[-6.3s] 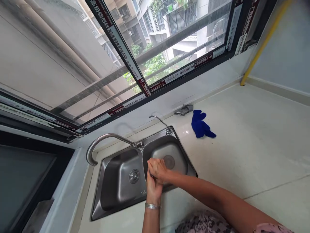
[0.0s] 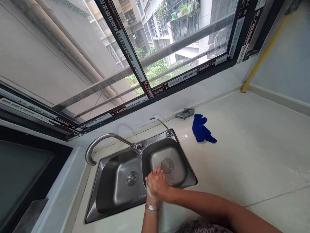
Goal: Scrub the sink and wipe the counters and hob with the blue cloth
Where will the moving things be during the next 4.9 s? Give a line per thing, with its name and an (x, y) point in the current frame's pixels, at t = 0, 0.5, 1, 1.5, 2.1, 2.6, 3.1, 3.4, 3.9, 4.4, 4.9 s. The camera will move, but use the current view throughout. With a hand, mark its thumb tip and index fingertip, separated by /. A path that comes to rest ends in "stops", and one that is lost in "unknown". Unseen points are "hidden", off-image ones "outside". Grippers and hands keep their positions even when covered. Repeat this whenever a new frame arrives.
steel wool scrubber: hidden (162, 173) (160, 178) (158, 180) (149, 184) (141, 193) (150, 194) (156, 191) (155, 194) (155, 190) (158, 192)
right hand: (149, 175)/(150, 172) (160, 160)/(159, 167) (162, 176)/(159, 170) (159, 177)/(157, 174) (153, 184)/(153, 181) (148, 198)/(145, 198) (159, 193)/(155, 194) (164, 190)/(161, 191) (163, 195)/(158, 184) (159, 182)/(156, 180) (161, 184)/(156, 184)

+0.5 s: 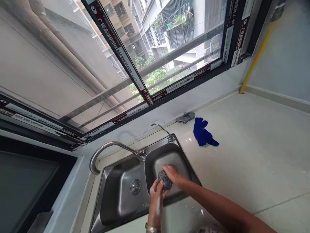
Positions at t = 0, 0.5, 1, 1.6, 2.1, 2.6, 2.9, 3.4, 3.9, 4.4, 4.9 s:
steel wool scrubber: (165, 180) (163, 185) (160, 187) (152, 191) (144, 202) (153, 202) (158, 199) (158, 201) (158, 198) (161, 200) (160, 205)
left hand: (161, 181)/(160, 178) (163, 185)/(158, 184) (157, 193)/(154, 182) (149, 195)/(147, 191) (140, 203)/(140, 211) (148, 206)/(149, 216) (157, 210)/(155, 215) (153, 215)/(157, 218) (150, 209)/(146, 203) (152, 197)/(155, 192) (149, 199)/(156, 193)
right hand: (163, 166)/(162, 173) (165, 183)/(162, 177) (161, 184)/(159, 180) (156, 192)/(155, 189) (151, 207)/(148, 206) (162, 201)/(157, 201) (167, 197)/(163, 199) (166, 202)/(160, 191) (162, 189)/(158, 187) (164, 191)/(159, 191) (163, 192)/(161, 199)

